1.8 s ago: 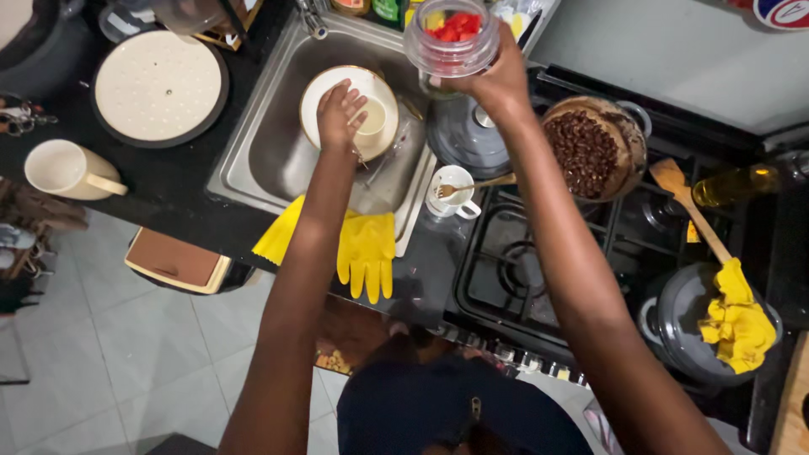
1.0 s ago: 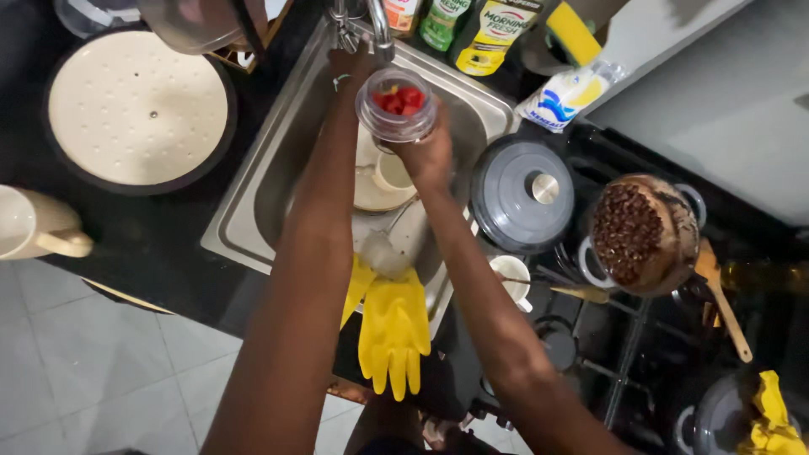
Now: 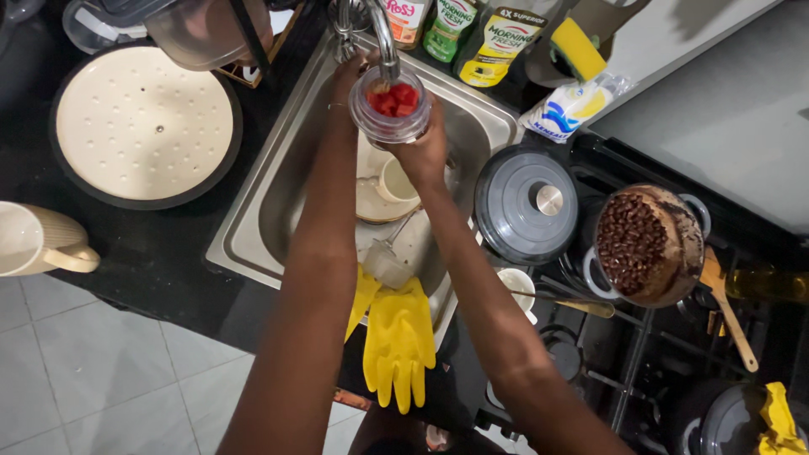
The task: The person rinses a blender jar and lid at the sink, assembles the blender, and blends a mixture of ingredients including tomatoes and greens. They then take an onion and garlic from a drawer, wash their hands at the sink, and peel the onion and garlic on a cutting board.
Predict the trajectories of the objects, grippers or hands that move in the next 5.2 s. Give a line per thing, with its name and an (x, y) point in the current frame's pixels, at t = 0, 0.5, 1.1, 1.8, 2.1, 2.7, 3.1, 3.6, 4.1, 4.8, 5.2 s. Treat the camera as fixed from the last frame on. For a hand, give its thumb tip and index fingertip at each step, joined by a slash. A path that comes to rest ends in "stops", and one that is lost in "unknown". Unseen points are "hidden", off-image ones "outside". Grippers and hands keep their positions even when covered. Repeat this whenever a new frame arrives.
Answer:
small clear blender cup with chopped vegetables: (389, 106) (410, 124) (670, 175) outside outside outside outside (782, 432) (796, 441) (798, 422) (799, 426)
chrome tap handle: (346, 51) (344, 56) (417, 45) hidden hidden hidden hidden hidden hidden hidden hidden
left hand: (361, 45)/(375, 54) (357, 54)/(363, 77) (488, 143)/(483, 117) (769, 402)/(782, 379) outside/(761, 436) outside/(801, 423) outside outside/(802, 401) outside outside outside/(807, 404)
right hand: (370, 136)/(412, 88) (390, 151)/(425, 113) (633, 218)/(693, 157) outside outside outside outside outside outside outside outside

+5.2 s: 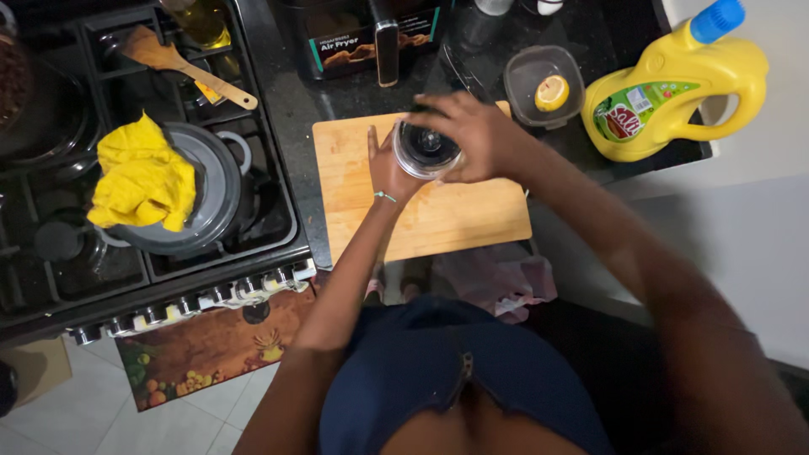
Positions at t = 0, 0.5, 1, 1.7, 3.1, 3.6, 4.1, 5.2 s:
small clear blender cup with chopped vegetables: (423, 154) (419, 153) (418, 150) (433, 148) (338, 171) (425, 164) (478, 158) (467, 156)
black blender blade lid: (429, 142) (427, 143) (424, 142) (452, 129) (336, 153) (433, 150) (487, 145) (470, 147)
wooden cutting board: (421, 185) (421, 185) (421, 185) (421, 185) (394, 177) (434, 184) stops
knife with wooden handle: (470, 82) (470, 82) (470, 82) (470, 82) (470, 82) (563, 168) (712, 231) (792, 194)
plastic container with lemon half: (544, 86) (544, 86) (544, 86) (544, 86) (544, 86) (544, 86) (544, 86) (627, 120)
left hand: (446, 171)/(418, 129) (439, 175)/(416, 123) (433, 155)/(416, 131) (455, 170)/(433, 124) (369, 174)/(328, 145) (450, 173)/(410, 130) (501, 176)/(457, 123) (520, 213)/(510, 188)
right hand: (445, 185)/(414, 118) (435, 186)/(400, 115) (397, 155)/(424, 104) (433, 178)/(437, 57) (436, 198)/(456, 150) (542, 192)/(569, 173) (657, 242)/(664, 242) (597, 158)/(619, 152)

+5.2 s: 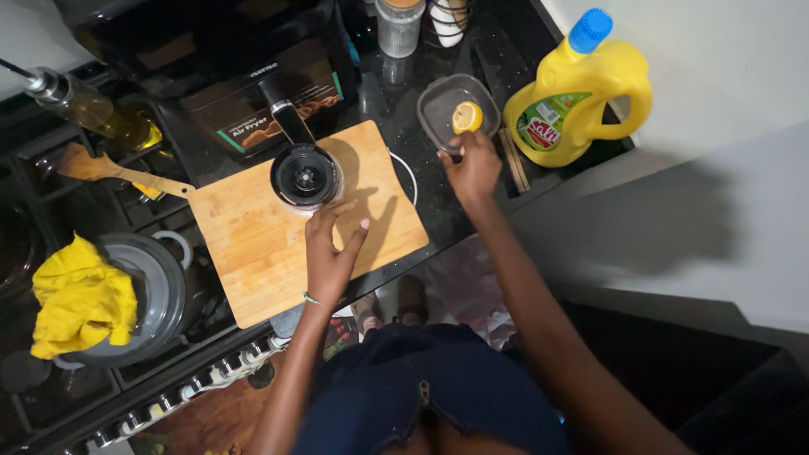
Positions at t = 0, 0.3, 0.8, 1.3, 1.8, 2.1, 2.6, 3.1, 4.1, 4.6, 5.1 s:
plastic container with lemon half: (458, 112) (469, 80) (483, 36) (486, 65) stops
ribbed glass jar with wooden lid: (399, 24) (399, 24) (399, 24) (399, 24) outside (368, 6) (371, 39) hidden hidden hidden hidden
steel and black blender base: hidden hidden hidden outside outside outside outside outside outside outside (394, 2)
left hand: (366, 228)/(351, 208) (353, 231)/(342, 216) (340, 223)/(330, 208) (326, 208)/(317, 198) (341, 188)/(332, 179) (333, 195)/(324, 186) (323, 205)/(313, 196) (301, 232)/(291, 221) (396, 103)/(376, 88) outside outside
right hand: (442, 154)/(456, 142) (455, 118)/(465, 114) (474, 63)/(483, 49) outside (399, 19)/outside (378, 43)/outside (390, 75)/(422, 17) unknown

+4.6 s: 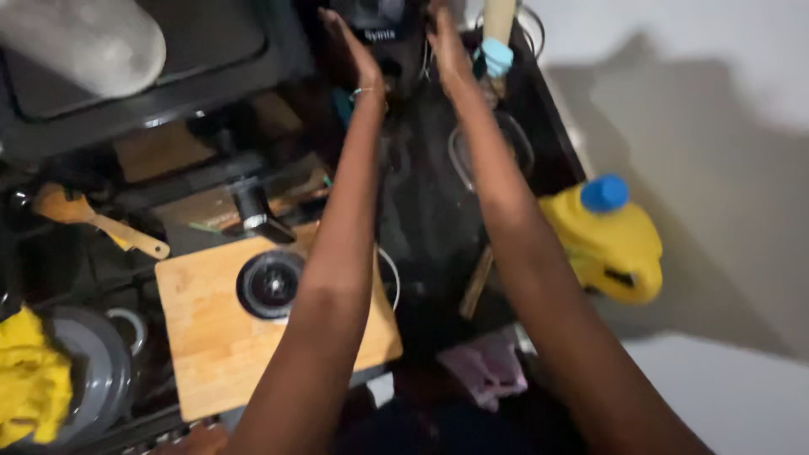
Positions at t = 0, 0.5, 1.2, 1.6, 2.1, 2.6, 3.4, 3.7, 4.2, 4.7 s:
steel and black blender base: (394, 53) (391, 75) (423, 148) (464, 203) (502, 283) (482, 272) (460, 296) stops
large clear blender jug with black handle: (386, 10) (383, 17) (441, 76) (484, 146) (549, 202) (545, 200) (552, 302) (519, 295) (136, 395) (147, 347)
left hand: (328, 13)/outside (328, 19)/(320, 1) (351, 113)/(312, 84) (405, 159)/(357, 118) (478, 252)/(439, 213) (474, 267)/(426, 228) (359, 374)/(382, 327) (235, 424)/(258, 374) (113, 417)/(117, 378) (233, 383)/(135, 380)
right hand: outside (417, 3)/outside (478, 67)/(458, 54) (536, 139)/(512, 100) (575, 247)/(552, 219) (551, 249)/(531, 225) (718, 379)/(672, 329) outside/(732, 334) (263, 378)/(268, 361) (251, 390)/(259, 350)

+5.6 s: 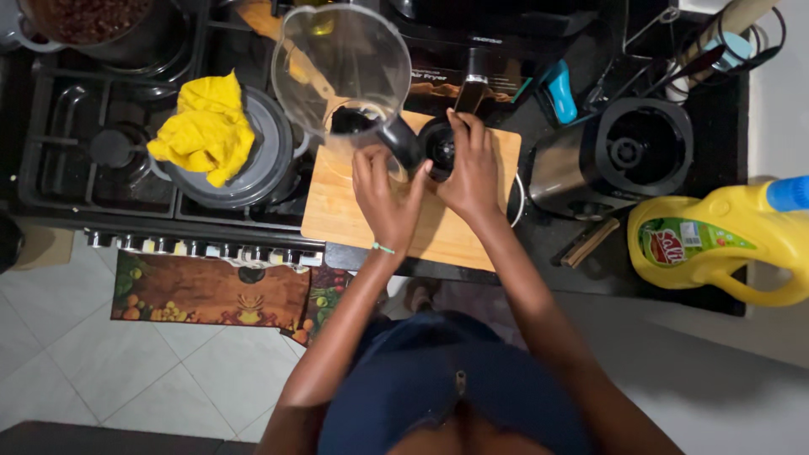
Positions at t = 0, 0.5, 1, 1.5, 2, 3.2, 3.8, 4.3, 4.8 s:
small clear blender cup with chopped vegetables: (440, 152) (443, 151) (444, 148) (442, 146) (443, 146) (451, 172) (465, 152) (551, 154) (683, 129)
black blender blade lid: (441, 147) (445, 145) (445, 144) (443, 142) (444, 142) (466, 167) (479, 149) (584, 163) (760, 154)
large clear blender jug with black handle: (345, 82) (279, 11) outside (292, 3) (317, 2) (543, 101) stops
left hand: (429, 165)/(391, 154) (323, 88)/(312, 72) (319, 67)/(300, 49) (359, 71)/(327, 46) (368, 90)/(327, 51) (476, 188)/(458, 132) (483, 167)/(467, 132) (550, 191)/(554, 103) (683, 127)/(678, 62)
right hand: (428, 174)/(453, 110) (425, 173)/(457, 108) (424, 173)/(457, 108) (423, 171)/(454, 105) (422, 172)/(456, 103) (439, 202)/(451, 121) (439, 167)/(477, 109) (534, 192)/(613, 110) (743, 170)/(779, 106)

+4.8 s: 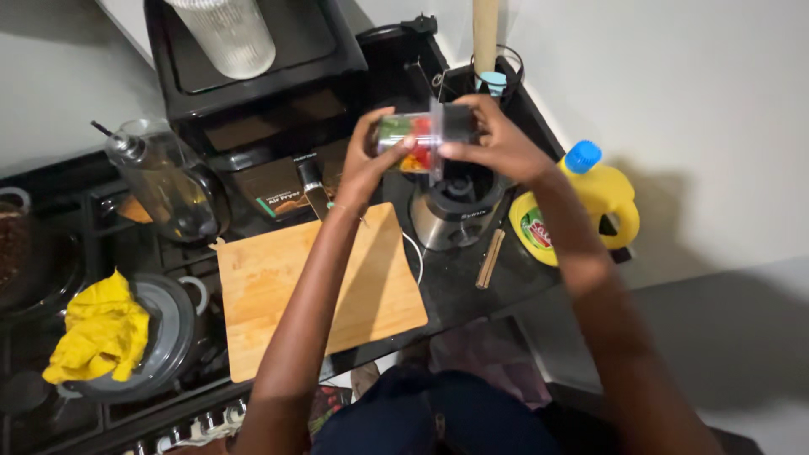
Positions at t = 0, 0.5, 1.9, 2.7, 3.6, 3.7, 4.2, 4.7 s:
small clear blender cup with chopped vegetables: (408, 142) (443, 114) (444, 60) (431, 97) (443, 130) (443, 133) stops
black blender blade lid: (458, 134) (455, 163) (442, 102) (435, 145) (436, 155) (437, 157) (431, 161) (432, 163)
left hand: (412, 141)/(393, 108) (460, 74)/(426, 79) (358, 118)/(357, 105) (406, 158)/(391, 106) (431, 192)/(405, 114) (430, 193)/(399, 112) stops
right hand: (446, 148)/(451, 105) (471, 130)/(462, 91) (492, 67)/(444, 58) (433, 143)/(439, 90) (444, 158)/(437, 94) (449, 156)/(427, 99) (457, 154)/(416, 112) (460, 157)/(416, 116)

